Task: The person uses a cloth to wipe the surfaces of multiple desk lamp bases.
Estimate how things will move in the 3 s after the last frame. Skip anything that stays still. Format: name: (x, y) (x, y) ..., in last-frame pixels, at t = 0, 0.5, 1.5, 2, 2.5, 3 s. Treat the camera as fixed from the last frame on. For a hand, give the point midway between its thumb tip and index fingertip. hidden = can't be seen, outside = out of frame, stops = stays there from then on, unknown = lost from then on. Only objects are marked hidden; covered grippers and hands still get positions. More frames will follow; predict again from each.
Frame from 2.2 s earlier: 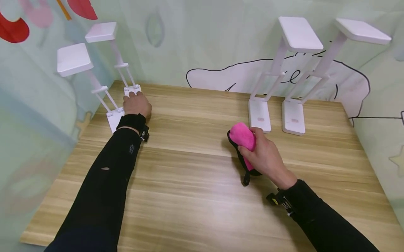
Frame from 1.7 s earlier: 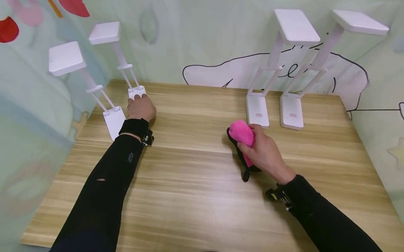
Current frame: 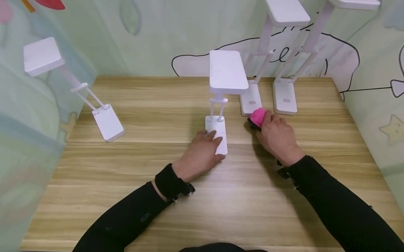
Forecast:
pink and black cloth: (258, 120) (210, 126) (206, 134) (208, 131) (210, 130) hidden
left hand: (223, 145) (218, 129) stops
right hand: (266, 122) (220, 125) (215, 133) stops

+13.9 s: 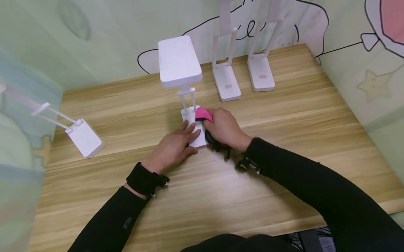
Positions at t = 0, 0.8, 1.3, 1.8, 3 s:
pink and black cloth: (208, 125) (207, 124) (212, 160) (201, 134) (168, 102)
left hand: (203, 140) (200, 139) (201, 138) (185, 122) (179, 97)
right hand: (209, 121) (207, 116) (211, 152) (201, 125) (203, 140)

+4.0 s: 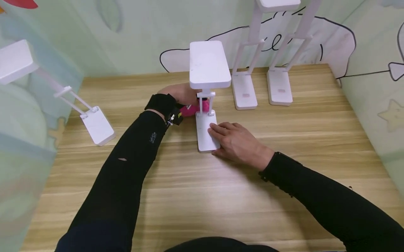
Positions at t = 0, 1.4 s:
pink and black cloth: (194, 109) (185, 117)
left hand: (205, 101) (198, 107)

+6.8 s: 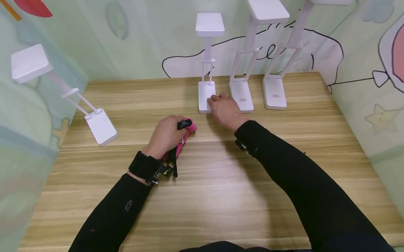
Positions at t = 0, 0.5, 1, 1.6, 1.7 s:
pink and black cloth: (182, 137) (183, 130) (198, 125) (211, 127) (213, 127)
left hand: (193, 125) (189, 113) (194, 114) (189, 119) (182, 118)
right hand: (216, 106) (215, 106) (205, 118) (217, 124) (220, 125)

